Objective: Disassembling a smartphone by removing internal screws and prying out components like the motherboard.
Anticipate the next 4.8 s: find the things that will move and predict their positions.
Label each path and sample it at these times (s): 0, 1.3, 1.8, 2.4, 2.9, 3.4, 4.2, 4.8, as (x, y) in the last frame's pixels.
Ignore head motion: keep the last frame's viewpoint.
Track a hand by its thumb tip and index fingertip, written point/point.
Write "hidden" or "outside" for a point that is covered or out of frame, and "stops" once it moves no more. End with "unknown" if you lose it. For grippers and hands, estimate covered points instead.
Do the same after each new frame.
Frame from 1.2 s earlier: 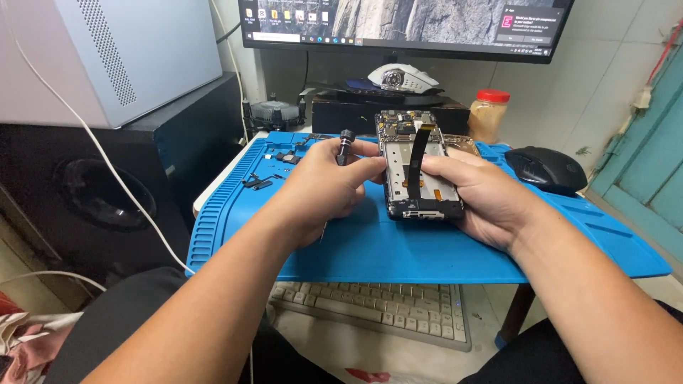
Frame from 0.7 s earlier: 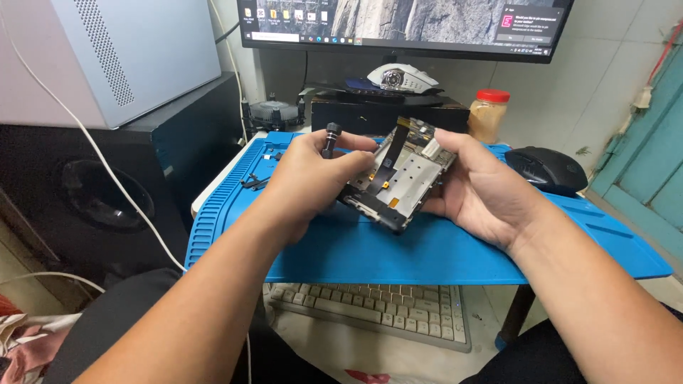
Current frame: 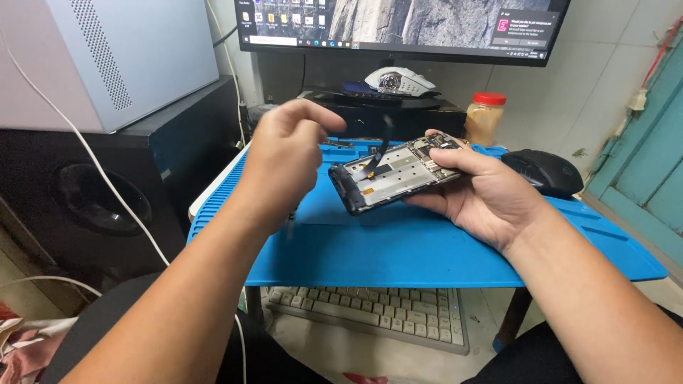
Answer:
opened smartphone: (398, 173) (400, 182) (399, 182) (399, 181) (399, 182) (399, 182) (398, 184) (394, 192)
left hand: (307, 133)/(344, 125) (374, 177)/(390, 174) (375, 173)/(392, 175) (379, 173)/(394, 174) (380, 176)/(397, 177) (386, 171)/(399, 172) (394, 171)/(407, 176) (395, 166)/(362, 172)
right hand: (434, 151)/(424, 132) (424, 166)/(422, 141) (425, 166)/(423, 139) (425, 166)/(423, 138) (423, 168)/(422, 139) (419, 169)/(417, 137) (412, 175)/(414, 143) (407, 179)/(417, 142)

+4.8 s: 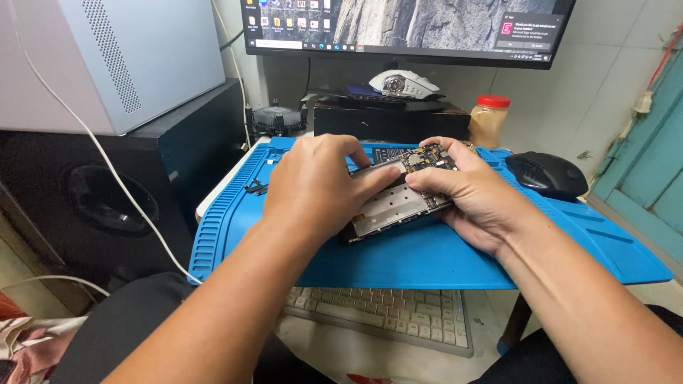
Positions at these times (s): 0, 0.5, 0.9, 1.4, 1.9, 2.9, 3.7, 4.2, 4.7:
opened smartphone: (398, 194) (399, 198) (397, 199) (398, 199) (398, 199) (403, 158) (447, 203) (425, 179) (444, 203)
black precision screwdriver: hidden hidden hidden hidden hidden (324, 231) (326, 157) (337, 158) (288, 154)
left hand: (399, 169)/(366, 175) (403, 175)/(367, 190) (402, 175)/(360, 197) (402, 176)/(369, 187) (401, 177)/(368, 187) (377, 135)/(376, 159) (344, 121)/(361, 135) (381, 155)/(372, 152) (268, 94)/(309, 118)
right hand: (411, 181)/(421, 144) (411, 184)/(419, 147) (412, 182)/(416, 148) (419, 177)/(421, 147) (411, 179)/(419, 144) (437, 153)/(425, 141) (435, 171)/(427, 152) (437, 165)/(422, 140) (450, 175)/(427, 155)

